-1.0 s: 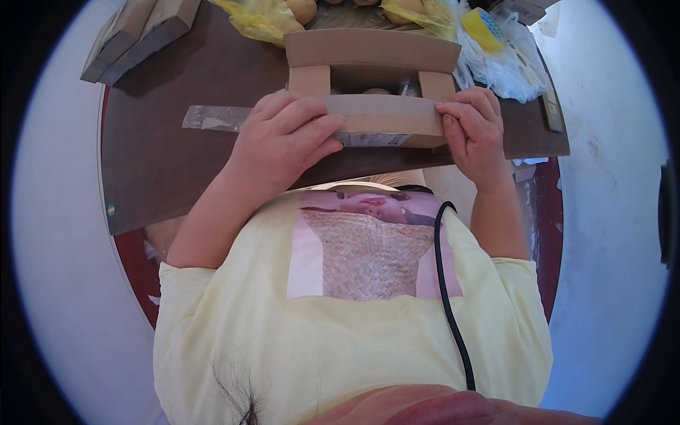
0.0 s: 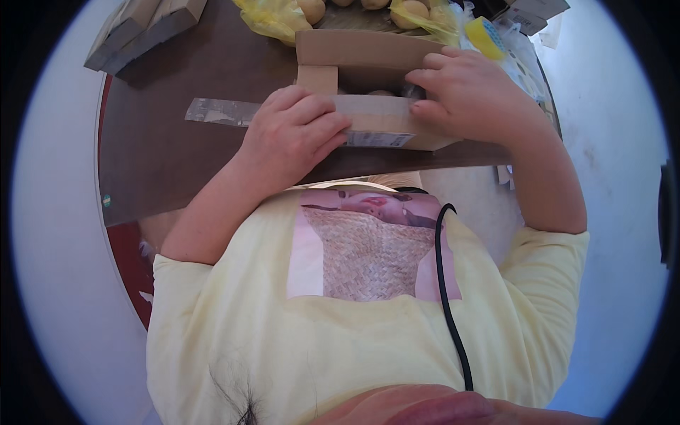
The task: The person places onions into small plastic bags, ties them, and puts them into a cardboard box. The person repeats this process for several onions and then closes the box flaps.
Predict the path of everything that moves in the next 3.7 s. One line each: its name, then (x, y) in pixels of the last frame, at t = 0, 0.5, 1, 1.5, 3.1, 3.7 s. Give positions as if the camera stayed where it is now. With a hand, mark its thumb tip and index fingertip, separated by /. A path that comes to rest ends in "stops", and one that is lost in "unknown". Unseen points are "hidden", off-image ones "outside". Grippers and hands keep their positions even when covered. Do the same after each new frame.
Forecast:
left hand: (336, 137)/(344, 120) (340, 139)/(345, 124) (342, 141)/(353, 122) (363, 134)/(366, 113) (377, 109)/(391, 89) (366, 138)/(371, 127)
right hand: (409, 113)/(420, 82) (400, 133)/(416, 92) (413, 141)/(406, 90) (408, 138)/(398, 97) (398, 138)/(395, 100) (433, 82)/(439, 45)

